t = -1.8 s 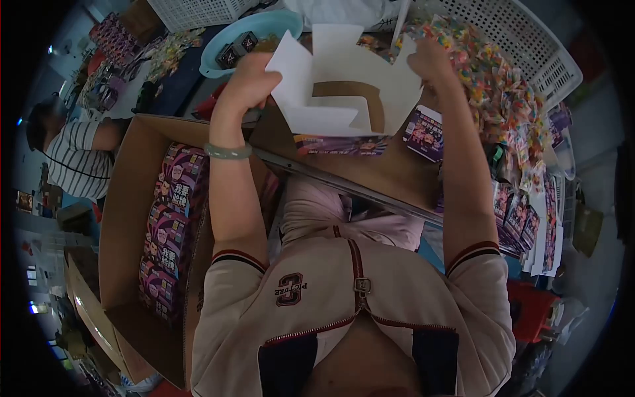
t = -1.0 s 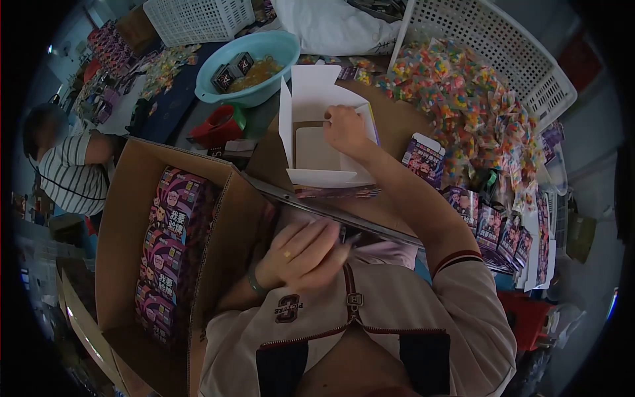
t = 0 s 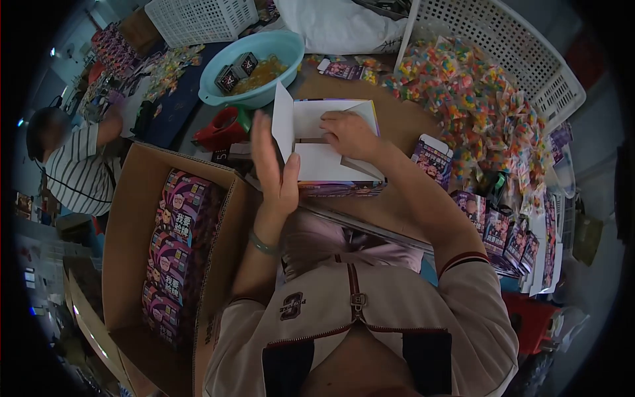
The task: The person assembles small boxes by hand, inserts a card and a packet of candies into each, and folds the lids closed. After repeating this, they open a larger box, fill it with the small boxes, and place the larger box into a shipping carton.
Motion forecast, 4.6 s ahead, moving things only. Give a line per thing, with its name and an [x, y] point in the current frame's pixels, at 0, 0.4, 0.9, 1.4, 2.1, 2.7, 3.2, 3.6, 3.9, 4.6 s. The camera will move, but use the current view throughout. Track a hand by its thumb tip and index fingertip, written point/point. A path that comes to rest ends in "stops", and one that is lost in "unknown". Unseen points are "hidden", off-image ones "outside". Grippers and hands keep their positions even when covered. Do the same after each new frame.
large purple display box with white interior: [335, 149] [341, 148] [341, 146] [346, 146] [325, 169] [320, 170] [329, 154] stops
stack of small purple boxes: [469, 210] [469, 210] [469, 210] [469, 210] [469, 210] [469, 210] [469, 210] [470, 223] [451, 211] [431, 214]
left hand: [303, 159]/[287, 126] [325, 170]/[327, 160] [314, 132]/[313, 110] [331, 141]/[321, 112] [268, 205]/[258, 193] [327, 212]/[327, 189] [467, 201]/[453, 173] [471, 218]/[468, 207] [444, 220]/[452, 182] [418, 243]/[412, 179]
right hand: [327, 136]/[323, 130] [364, 116]/[361, 110] [369, 110]/[374, 101] [375, 109]/[385, 105] [399, 219]/[390, 216] [363, 214]/[367, 198] [458, 253]/[454, 251] [462, 243]/[455, 237] [439, 241]/[449, 217] [431, 243]/[447, 195]

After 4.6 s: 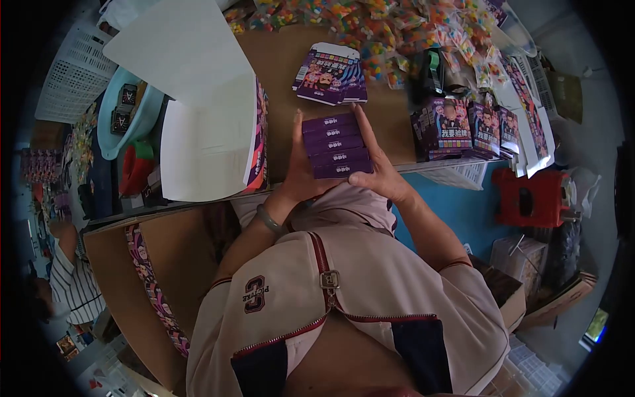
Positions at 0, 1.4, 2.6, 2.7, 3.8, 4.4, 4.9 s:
large purple display box with white interior: [213, 142] [213, 142] [213, 142] [213, 142] [216, 123] stops
stack of small purple boxes: [335, 146] [199, 117] [188, 135] [190, 136] [197, 113] [195, 107] [195, 107]
left hand: [349, 179]/[303, 113] [143, 375]/[113, 321] [156, 174]/[151, 178] [164, 181]/[159, 178] [183, 172]/[171, 150] [301, 135]/[287, 97] [445, 128]/[428, 112]
right hand: [351, 182]/[356, 108] [197, 131]/[177, 89] [173, 127]/[180, 117] [177, 128]/[185, 115] [202, 132]/[177, 92] [385, 131]/[386, 149] [457, 149]/[445, 149]

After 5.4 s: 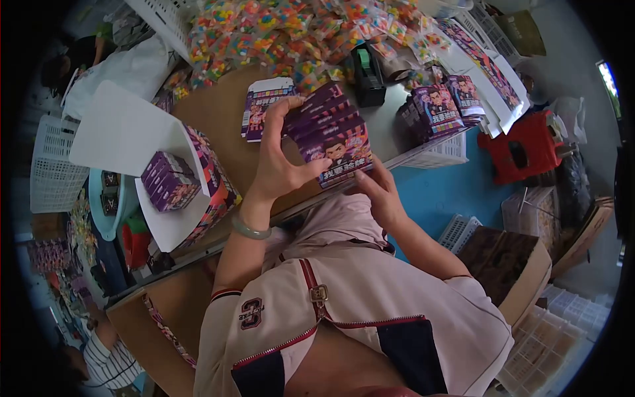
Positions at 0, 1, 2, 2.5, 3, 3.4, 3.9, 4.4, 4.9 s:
stack of small purple boxes: [330, 134] [272, 249] [180, 213] stops
stack of small purple boxes: [432, 111] [432, 111] [432, 111] [432, 111] [432, 111] [435, 116] [358, 137] [313, 159] [260, 249]
left hand: [322, 158]/[299, 101] [251, 206]/[256, 172] [142, 238]/[144, 227] [143, 220]/[132, 213] [386, 105]/[374, 85] [432, 105]/[418, 111] [357, 163]/[340, 94] [330, 188]/[273, 129] [223, 207]/[255, 171]
right hand: [360, 167]/[352, 152] [278, 254]/[183, 225] [156, 198]/[142, 162] [148, 179]/[153, 161] [465, 144]/[459, 144] [449, 127]/[446, 124] [372, 171]/[404, 116] [329, 183]/[329, 122] [290, 242]/[193, 227]

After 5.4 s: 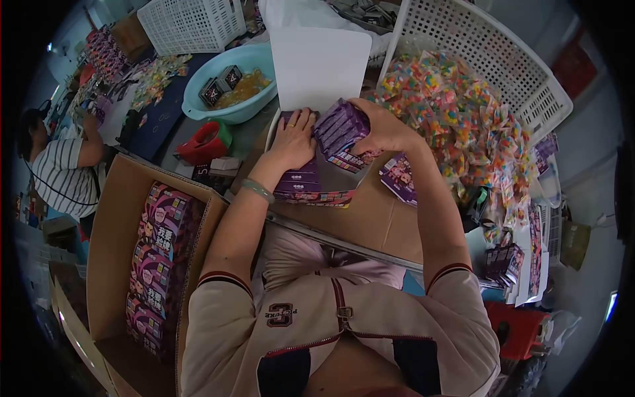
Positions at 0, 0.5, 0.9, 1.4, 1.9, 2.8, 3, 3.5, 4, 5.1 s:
stack of small purple boxes: [343, 135] [338, 136] [331, 129] stops
stack of small purple boxes: [504, 264] [504, 264] [504, 264] [496, 262] [474, 264] [403, 229] [404, 256] [343, 152] [339, 152] [332, 169]
left hand: [313, 138]/[311, 114] [318, 144]/[320, 120] [334, 141]/[338, 110] [416, 190]/[420, 158] [481, 252]/[477, 241] [377, 248]/[405, 212] [370, 244]/[401, 234] [323, 176]/[323, 155] [310, 175]/[304, 141] [300, 167]/[287, 137]
right hand: [355, 147]/[348, 97] [344, 153]/[341, 113] [451, 198]/[464, 178] [511, 253]/[499, 260] [482, 265]/[485, 255] [433, 256]/[436, 221] [414, 254]/[424, 192] [363, 172]/[354, 112] [352, 162]/[344, 115] [353, 151]/[365, 124]

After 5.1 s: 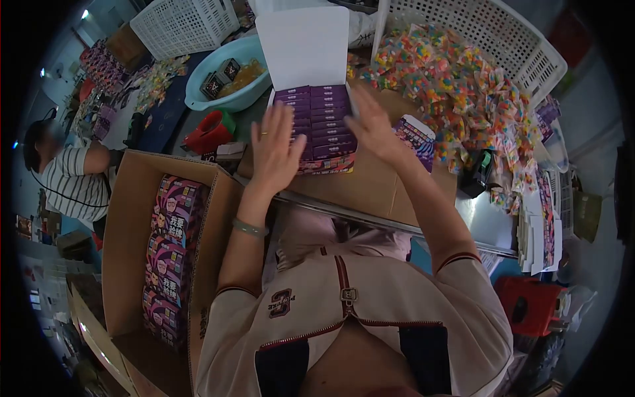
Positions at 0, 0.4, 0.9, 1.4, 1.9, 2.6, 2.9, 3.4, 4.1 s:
large purple display box with white interior: [314, 127] [312, 129] [315, 132] [318, 143] [314, 151] [315, 150] [314, 148] [314, 149] [328, 145]
left hand: [298, 137]/[284, 111] [297, 138]/[283, 114] [276, 104]/[259, 88] [270, 127]/[285, 121] [307, 189]/[303, 168] [303, 186]/[298, 168] [301, 186]/[296, 167] [298, 194]/[298, 182] [337, 181]/[336, 171]
right hand: [349, 119]/[358, 93] [335, 124]/[344, 102] [344, 94]/[351, 70] [355, 137]/[338, 126] [351, 186]/[342, 157] [351, 178]/[345, 153] [350, 176]/[344, 154] [352, 189]/[345, 169] [482, 177]/[483, 183]

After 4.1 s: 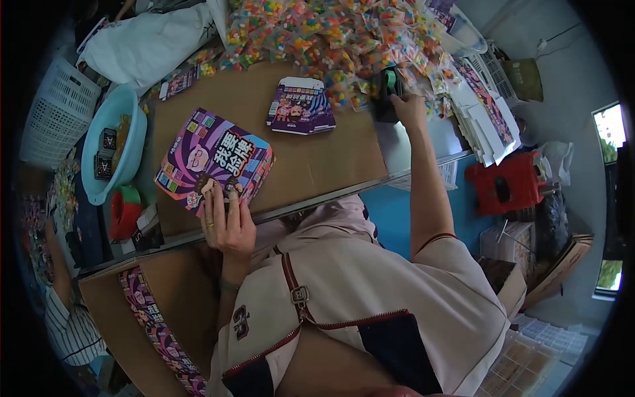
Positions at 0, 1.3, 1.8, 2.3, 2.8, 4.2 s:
large purple display box with white interior: [215, 164] [203, 165] [198, 167] [199, 170] [198, 175] [109, 257]
left hand: [240, 198]/[232, 191] [236, 197]/[229, 191] [238, 203]/[231, 187] [237, 203]/[232, 190] [242, 208]/[232, 196] [139, 323]/[112, 311]
right hand: [394, 98]/[399, 103] [241, 185]/[242, 194] [235, 189]/[246, 194] [244, 189]/[250, 195] [255, 180]/[261, 187] [186, 251]/[145, 192]

